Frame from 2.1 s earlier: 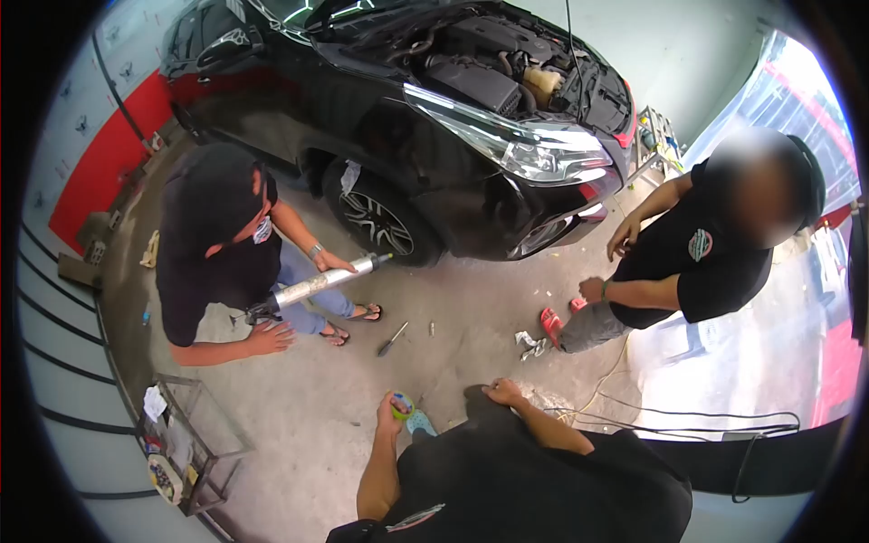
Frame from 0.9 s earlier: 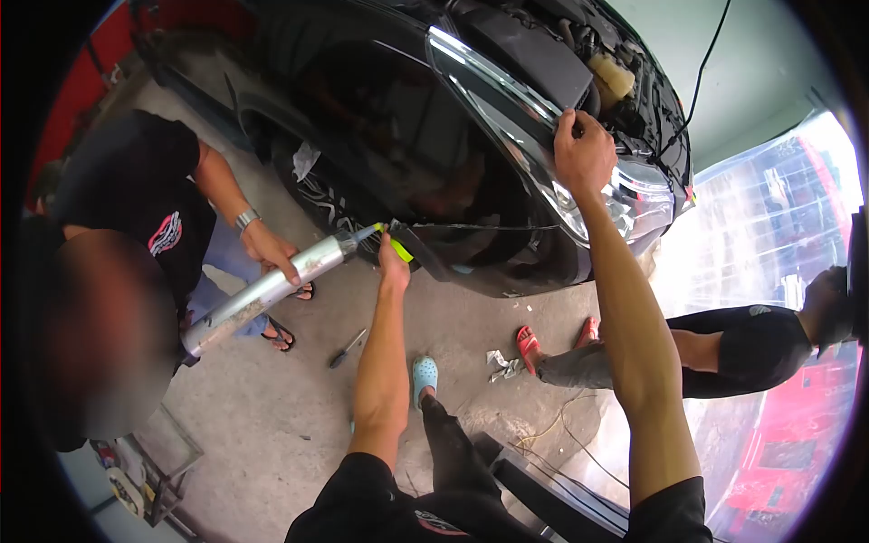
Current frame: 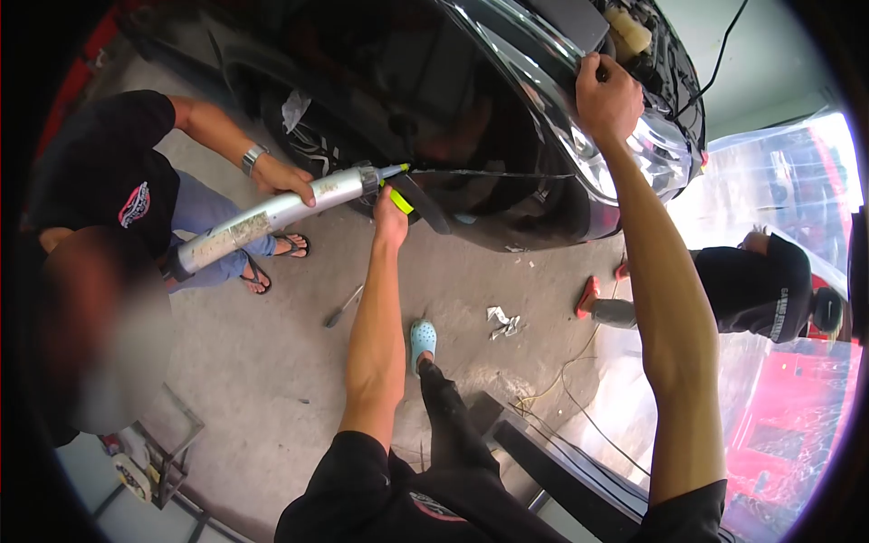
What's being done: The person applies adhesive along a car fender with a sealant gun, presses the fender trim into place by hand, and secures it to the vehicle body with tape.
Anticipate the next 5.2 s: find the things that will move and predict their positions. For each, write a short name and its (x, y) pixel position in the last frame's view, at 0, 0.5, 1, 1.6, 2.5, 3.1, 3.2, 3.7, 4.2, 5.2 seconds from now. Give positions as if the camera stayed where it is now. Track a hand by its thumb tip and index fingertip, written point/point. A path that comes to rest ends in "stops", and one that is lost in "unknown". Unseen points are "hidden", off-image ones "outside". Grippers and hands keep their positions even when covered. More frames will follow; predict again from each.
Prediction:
neon green tape roll: (401, 202) (395, 207) (393, 210) (393, 208) (394, 208) (393, 210) (393, 210) (388, 210) stops
left hand: (384, 184)/(396, 178) (382, 187)/(394, 182) (378, 189)/(391, 183) (380, 189)/(393, 182) (378, 189)/(391, 183) (372, 181)/(388, 176) (371, 179)/(388, 175) (371, 174)/(385, 174) stops
right hand: (590, 54)/(593, 57) (585, 57)/(592, 59) (584, 57)/(592, 58) (587, 57)/(589, 60) (589, 60)/(591, 61) (591, 68)/(592, 68) (591, 66)/(591, 69) (584, 59)/(585, 62) (580, 57)/(583, 63) (576, 63)/(576, 66)

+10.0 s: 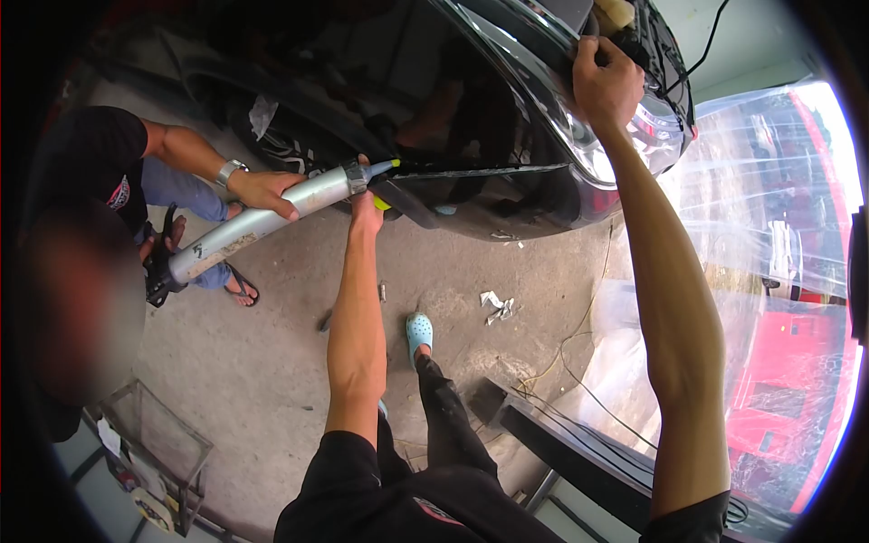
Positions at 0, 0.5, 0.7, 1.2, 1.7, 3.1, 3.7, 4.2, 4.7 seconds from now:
neon green tape roll: (380, 204) (380, 200) (380, 199) (381, 199) (382, 195) (376, 185) (380, 189) stops
black front bumper: (498, 205) (498, 203) (499, 201) (499, 201) (498, 200) (488, 188) (495, 193) stops
right hand: (586, 39)/(588, 41) (583, 34)/(586, 36) (584, 34)/(588, 33) (586, 33)/(588, 33) (582, 32)/(586, 32) (553, 14)/(558, 16) (562, 20)/(568, 20) (570, 26)/(575, 26) (569, 28)/(575, 28)

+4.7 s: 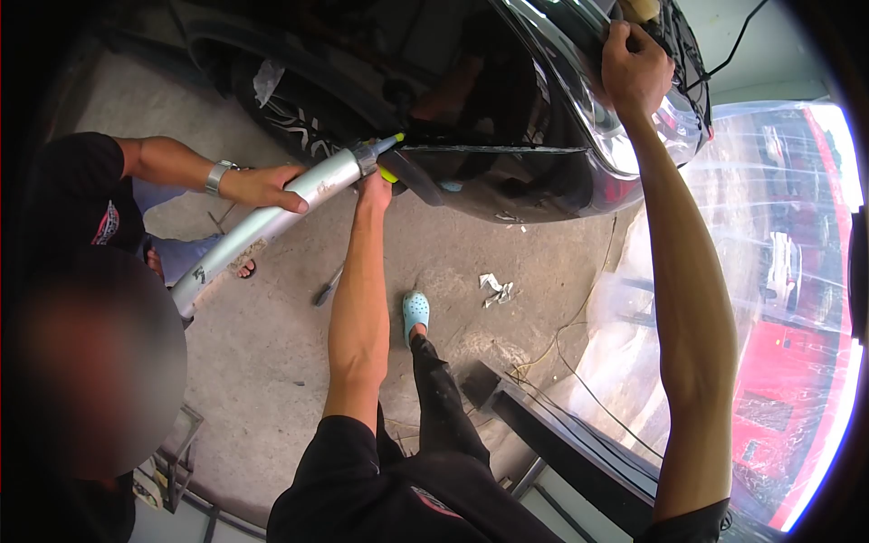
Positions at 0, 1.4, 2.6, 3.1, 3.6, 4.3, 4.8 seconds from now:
neon green tape roll: (387, 174) (392, 176) (389, 174) (389, 175) (391, 176) (389, 176) (369, 176)
right hand: (618, 22)/(620, 22) (625, 31)/(627, 29) (626, 26)/(627, 25) (628, 30)/(629, 30) (638, 36)/(633, 43) (741, 124)/(732, 94) unknown

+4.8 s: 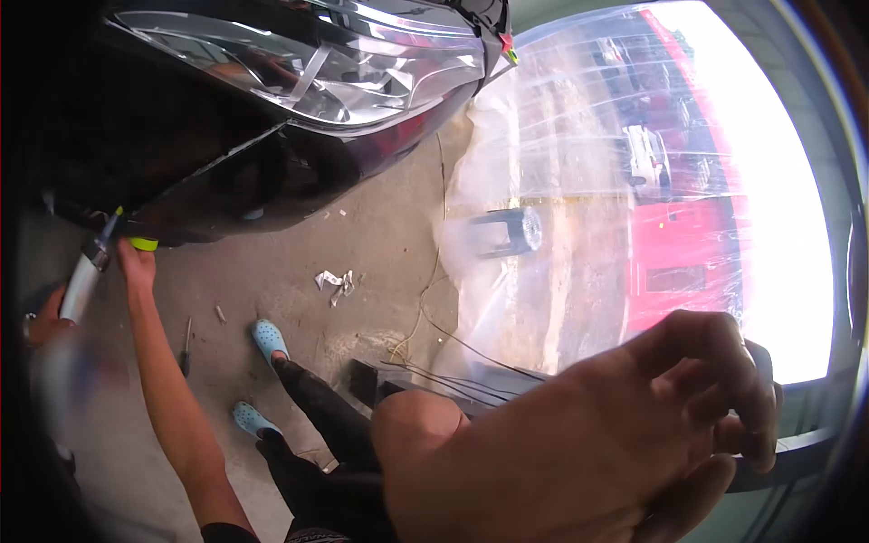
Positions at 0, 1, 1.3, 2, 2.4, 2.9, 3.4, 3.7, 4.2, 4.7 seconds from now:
black front bumper: (258, 187) (259, 189) (257, 190) (254, 193) (252, 192) (252, 192) (248, 193) (259, 197) (272, 190) (252, 145)

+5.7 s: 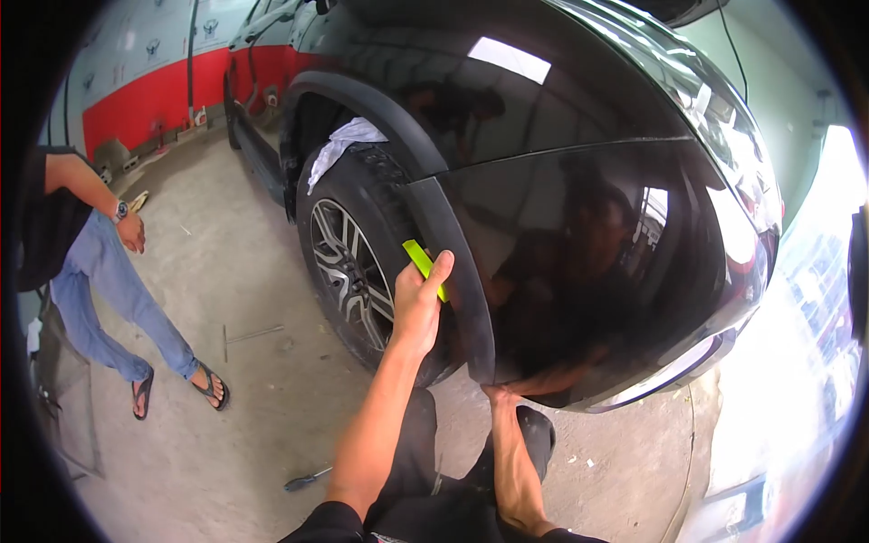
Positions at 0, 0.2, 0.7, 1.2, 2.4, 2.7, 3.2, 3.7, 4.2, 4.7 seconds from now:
neon green tape roll: (425, 267) (431, 285) (436, 303) (435, 304) (461, 322) (530, 328) (520, 324) (530, 317) (536, 318) (538, 318)
black front bumper: (591, 271) (592, 275) (588, 272) (585, 270) (605, 296) (620, 297) (617, 291) (613, 291) stops
left hand: (446, 255)/(441, 266) (454, 278)/(447, 284) (460, 302)/(462, 295) (459, 304)/(461, 297) (482, 292)/(482, 276) (653, 217)/(653, 191) (673, 216)/(675, 194) (675, 208)/(674, 184) stops
right hand: (539, 395)/(534, 380) (538, 395)/(533, 380) (534, 400)/(531, 386) (526, 394)/(523, 381) (486, 341)/(489, 331) (473, 327)/(481, 319) (456, 310)/(468, 304) (453, 304)/(466, 305) (449, 302)/(460, 298) (446, 300)/(453, 293)

